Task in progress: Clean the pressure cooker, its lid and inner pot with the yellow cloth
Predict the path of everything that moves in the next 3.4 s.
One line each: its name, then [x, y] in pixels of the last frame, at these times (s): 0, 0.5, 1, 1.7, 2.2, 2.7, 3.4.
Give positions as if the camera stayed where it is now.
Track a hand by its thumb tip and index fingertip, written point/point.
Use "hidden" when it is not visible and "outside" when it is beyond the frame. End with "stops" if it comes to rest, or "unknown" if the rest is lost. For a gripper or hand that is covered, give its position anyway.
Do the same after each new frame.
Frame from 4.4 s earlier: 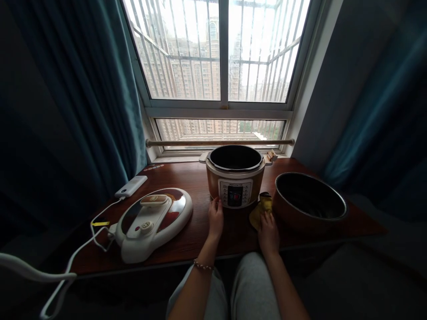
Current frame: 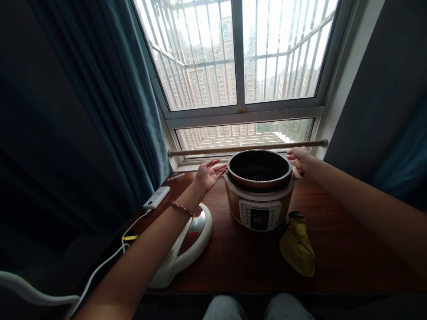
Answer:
right hand: [287, 154]/[287, 150] [281, 159]/[282, 156] [296, 160]/[299, 162] [297, 165]/[299, 170] stops

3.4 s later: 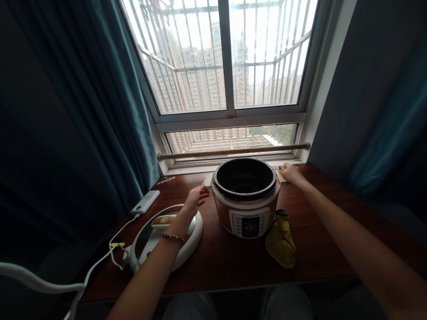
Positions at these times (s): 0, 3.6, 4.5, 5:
white pressure cooker lid: [165, 238] [234, 179] [242, 172] [245, 176]
left hand: [206, 184]/[208, 189] [229, 159]/[240, 139] [249, 151]/[244, 148] [251, 155]/[245, 153]
right hand: [280, 168]/[282, 171] [259, 138]/[254, 146] [279, 162]/[263, 149] [276, 163]/[268, 153]

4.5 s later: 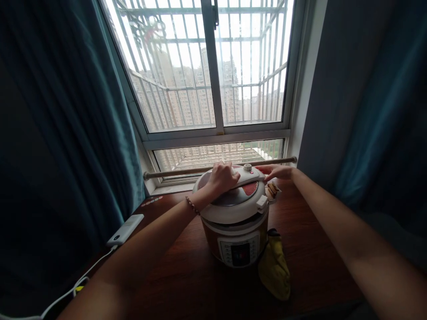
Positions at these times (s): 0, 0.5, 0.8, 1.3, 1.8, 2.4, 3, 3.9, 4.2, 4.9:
left hand: [237, 173]/[232, 169] [239, 176]/[233, 174] [241, 176]/[233, 173] [246, 184]/[237, 173] [244, 178]/[230, 173] [249, 180]/[232, 175] [248, 184]/[235, 176] [194, 193]/[198, 194] [194, 199]/[198, 194] [194, 200]/[199, 194]
right hand: [266, 183]/[251, 169] [264, 183]/[256, 172] [260, 204]/[259, 194] [267, 206]/[266, 198] [267, 191]/[264, 183] [267, 191]/[263, 183] [277, 183]/[271, 178] [277, 184]/[272, 179] [270, 183]/[266, 180] [275, 222]/[279, 215]

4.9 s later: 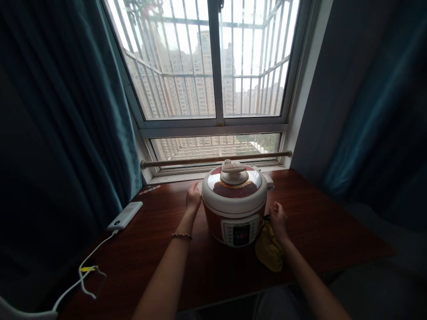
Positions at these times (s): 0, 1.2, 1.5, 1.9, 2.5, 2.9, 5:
brown and white pressure cooker: [234, 219] [294, 195] stops
yellow cloth: [268, 247] [289, 235] [291, 241] [285, 241] [279, 254] [290, 251] [290, 251]
right hand: [271, 207]/[274, 202] [302, 236]/[302, 237] [301, 254]/[302, 247] [280, 267]/[271, 255] [269, 253]/[267, 244] [266, 251]/[279, 239] unknown

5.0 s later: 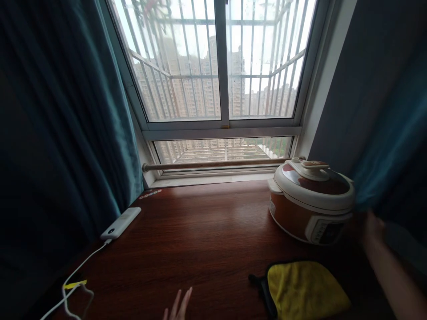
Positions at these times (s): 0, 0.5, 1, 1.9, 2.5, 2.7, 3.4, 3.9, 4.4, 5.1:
yellow cloth: [306, 289] [323, 288] [361, 286] [348, 287] stops

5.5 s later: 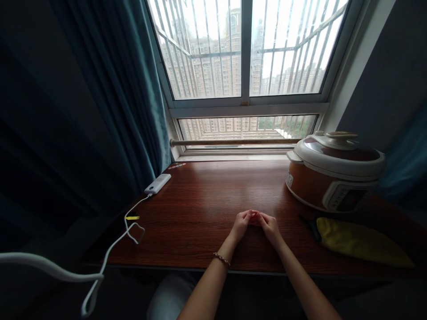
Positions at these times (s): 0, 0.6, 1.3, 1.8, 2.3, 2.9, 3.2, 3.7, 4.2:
yellow cloth: [360, 241] [360, 241] [360, 241] [360, 241] [350, 237] [283, 214] [282, 214] [274, 210] [210, 224]
left hand: [251, 210]/[258, 213] [252, 210]/[258, 213] [253, 210]/[259, 213] [252, 211]/[259, 215] [250, 209]/[259, 216] [252, 210]/[259, 213] [255, 213]/[260, 214] [268, 232]/[268, 221] [205, 244]/[207, 232]
right hand: [257, 215]/[251, 216] [257, 214]/[251, 215] [257, 214]/[251, 214] [255, 215]/[250, 215] [307, 222]/[309, 218] [260, 221]/[263, 210] [259, 221]/[262, 210] [268, 218]/[272, 208] [285, 243]/[289, 228]

